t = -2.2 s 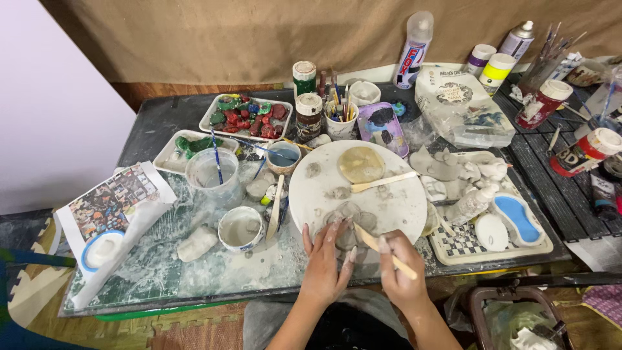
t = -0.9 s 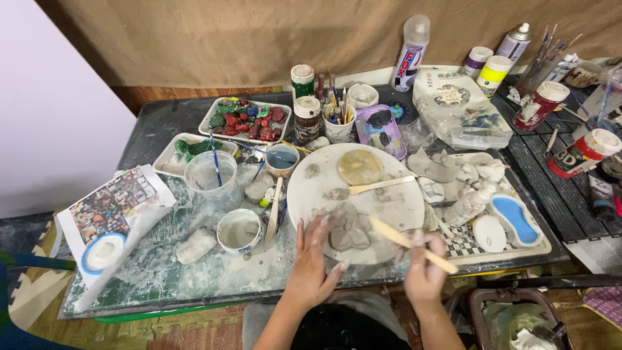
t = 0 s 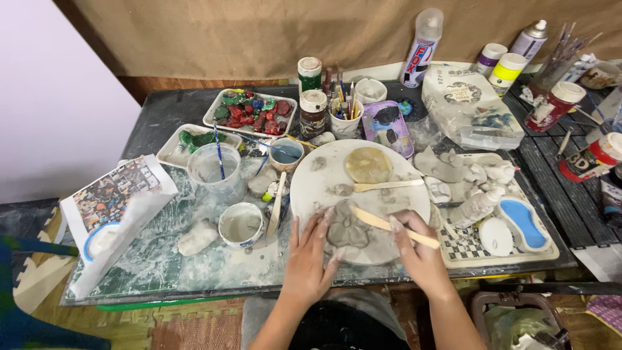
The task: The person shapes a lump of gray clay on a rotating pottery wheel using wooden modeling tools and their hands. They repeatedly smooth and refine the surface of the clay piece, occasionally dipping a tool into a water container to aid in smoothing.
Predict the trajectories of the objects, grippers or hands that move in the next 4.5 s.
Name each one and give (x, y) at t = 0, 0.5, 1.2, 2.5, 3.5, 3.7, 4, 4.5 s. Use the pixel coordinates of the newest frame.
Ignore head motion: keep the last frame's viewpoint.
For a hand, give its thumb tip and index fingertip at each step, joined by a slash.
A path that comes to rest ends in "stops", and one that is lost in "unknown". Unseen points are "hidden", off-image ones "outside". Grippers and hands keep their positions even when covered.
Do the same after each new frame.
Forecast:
wooden modeling knife: (394, 227) (369, 215) (395, 195) (341, 175) (422, 205) (420, 218) (409, 214) (409, 214)
gray clay flower: (346, 225) (347, 227) (342, 224) (333, 220) (343, 235) stops
left hand: (340, 256)/(325, 216) (345, 257)/(330, 215) (311, 235)/(296, 203) (310, 217)/(297, 184) (336, 267)/(325, 209) (337, 263)/(328, 209) (340, 262)/(331, 209) (337, 261)/(324, 202)
right hand: (395, 224)/(388, 222) (365, 209)/(365, 209) (395, 188)/(385, 193) (334, 166)/(338, 175) (415, 207)/(412, 200) (415, 213)/(410, 215) (403, 212)/(398, 205) (402, 215)/(398, 204)

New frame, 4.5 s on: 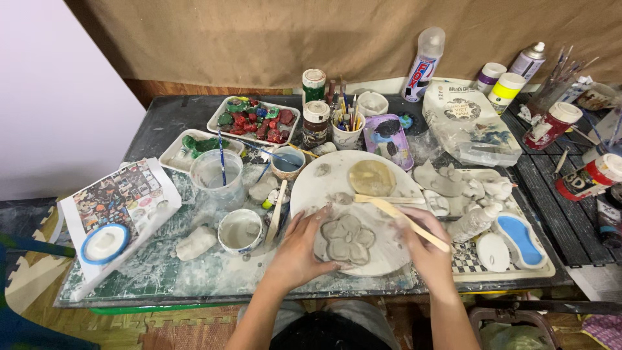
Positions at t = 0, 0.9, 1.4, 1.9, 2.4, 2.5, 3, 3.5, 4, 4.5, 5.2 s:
wooden modeling knife: (410, 224) (375, 216) (397, 248) (384, 253) (400, 239) (392, 239) (391, 235) (383, 218) (386, 215) (394, 209) (383, 218)
gray clay flower: (348, 240) (348, 243) (356, 241) (357, 242) (359, 244) stops
left hand: (337, 268)/(326, 209) (342, 268)/(325, 210) (352, 271)/(329, 214) (358, 273)/(331, 218) (356, 277)/(333, 218) (356, 278)/(336, 220) (357, 279)/(338, 220) stops
right hand: (403, 224)/(399, 213) (368, 214)/(370, 219) (389, 247)/(386, 243) (373, 248)/(376, 247) (392, 235)/(393, 238) (385, 235)/(385, 236) (383, 235)/(383, 235) (375, 215)/(379, 223) (382, 210)/(385, 220) (386, 203)/(391, 213) (376, 213)/(379, 222)

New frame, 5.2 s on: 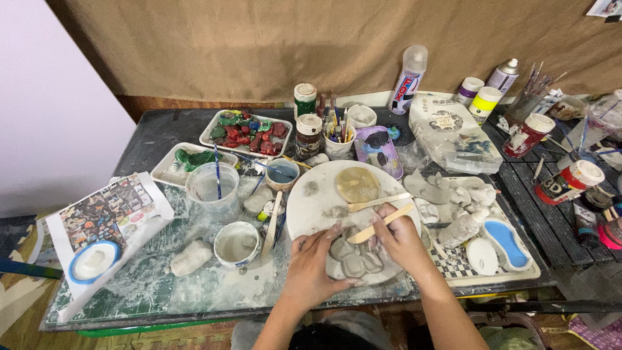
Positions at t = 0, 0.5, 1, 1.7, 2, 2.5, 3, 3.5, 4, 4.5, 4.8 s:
wooden modeling knife: (380, 224) (390, 223) (434, 233) (397, 246) (429, 245) (446, 248) (450, 242) (411, 221) (400, 224) (394, 225) (394, 225)
gray clay flower: (357, 253) (358, 251) (364, 250) (366, 250) (368, 252) (369, 251) (367, 250) (359, 249) (354, 241) stops
left hand: (355, 287)/(337, 226) (356, 284)/(345, 220) (357, 283)/(358, 219) (363, 283)/(361, 217) (363, 282)/(371, 226) (366, 283)/(370, 231) (363, 287)/(368, 232) (354, 283)/(349, 217) (346, 269)/(330, 212) (345, 269)/(335, 216) (344, 268)/(334, 216)
right hand: (374, 219)/(376, 228) (382, 217)/(389, 225) (433, 223)/(427, 231) (387, 236)/(393, 242) (423, 236)/(417, 242) (444, 239)/(435, 245) (442, 235)/(436, 235) (406, 226)/(428, 204) (402, 237)/(402, 220) (412, 242)/(411, 227) (379, 269)/(379, 253)

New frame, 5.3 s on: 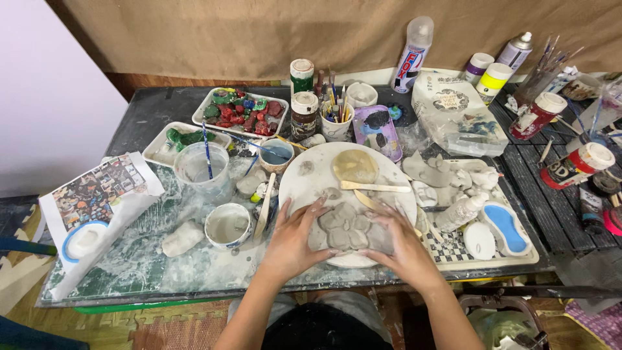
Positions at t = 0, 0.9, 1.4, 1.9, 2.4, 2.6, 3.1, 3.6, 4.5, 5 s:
wooden modeling knife: (381, 209) (381, 209) (393, 220) (423, 224) (404, 220) (404, 220) (406, 224) (390, 228) (398, 243) (384, 243)
wooden modeling knife: (264, 207) (264, 207) (264, 207) (264, 207) (271, 188) (270, 185) (278, 206) (321, 232) (316, 241) (319, 245)
left hand: (335, 255)/(321, 197) (337, 262)/(332, 219) (327, 225)/(326, 200) (348, 182)/(362, 169) (260, 199)/(258, 196) (263, 200)/(262, 197) (279, 217)/(275, 207) (314, 246)/(313, 230) (323, 241)/(317, 236) (328, 247)/(320, 237)
right hand: (362, 254)/(374, 221) (359, 254)/(368, 238) (401, 232)/(405, 223) (437, 226)/(436, 223) (420, 217)/(412, 215) (419, 217)/(410, 216) (411, 219)/(397, 216) (379, 233)/(377, 223) (381, 237)/(379, 228) (371, 234)/(369, 238)

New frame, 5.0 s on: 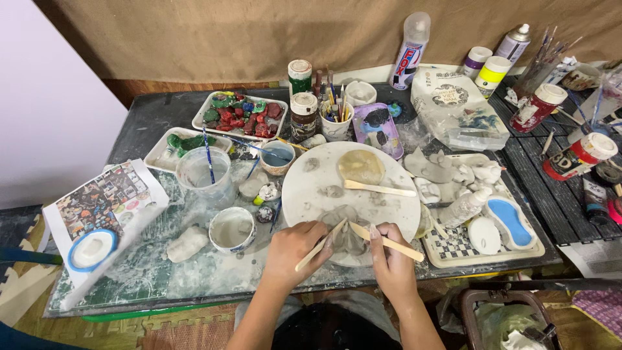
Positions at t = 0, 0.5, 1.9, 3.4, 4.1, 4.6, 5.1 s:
wooden modeling knife: (386, 241) (380, 242) (387, 243) (402, 236) (389, 246) stops
wooden modeling knife: (321, 245) (321, 243) (327, 240) stops
left hand: (330, 247)/(321, 237) (332, 243)/(326, 232) (335, 242)/(332, 229) (341, 240)/(337, 229) (341, 246)/(341, 226) stops
right hand: (373, 233)/(371, 236) (368, 234)/(368, 236) (373, 234)/(373, 237) (390, 229)/(391, 235) (375, 237)/(377, 241) (380, 236)/(381, 236) (382, 237)/(385, 238)

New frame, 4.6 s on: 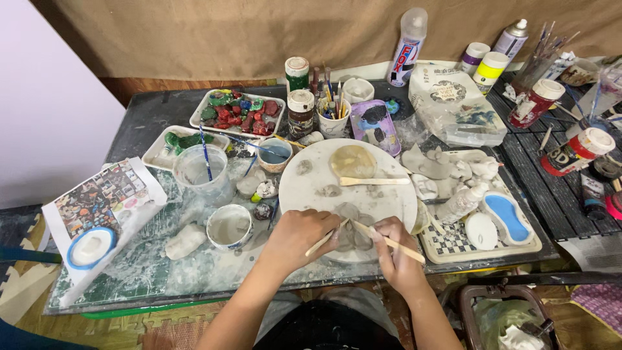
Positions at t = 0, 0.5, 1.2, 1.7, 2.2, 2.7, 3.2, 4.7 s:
wooden modeling knife: (388, 242) (389, 242) (382, 246) (403, 220) (395, 210) (396, 208) (383, 199) (383, 206)
wooden modeling knife: (327, 237) (326, 237) (328, 240) (309, 231) (301, 234) (300, 233) (289, 200) (293, 197)
gray clay flower: (352, 227) (352, 227) (352, 227) (352, 227) (352, 227) (352, 227) (352, 227) (336, 227)
left hand: (336, 241)/(337, 223) (336, 244)/(337, 224) (335, 245)/(335, 225) (321, 226)/(312, 227) (313, 227)/(307, 232) (312, 226)/(307, 230) (289, 202)/(282, 197) (334, 258)/(332, 220)
right hand: (376, 234)/(377, 234) (378, 235)/(381, 236) (371, 236)/(372, 240) (392, 217)/(393, 217) (386, 207)/(386, 210) (387, 207)/(389, 209) (387, 210)/(379, 194) (373, 237)/(379, 230)

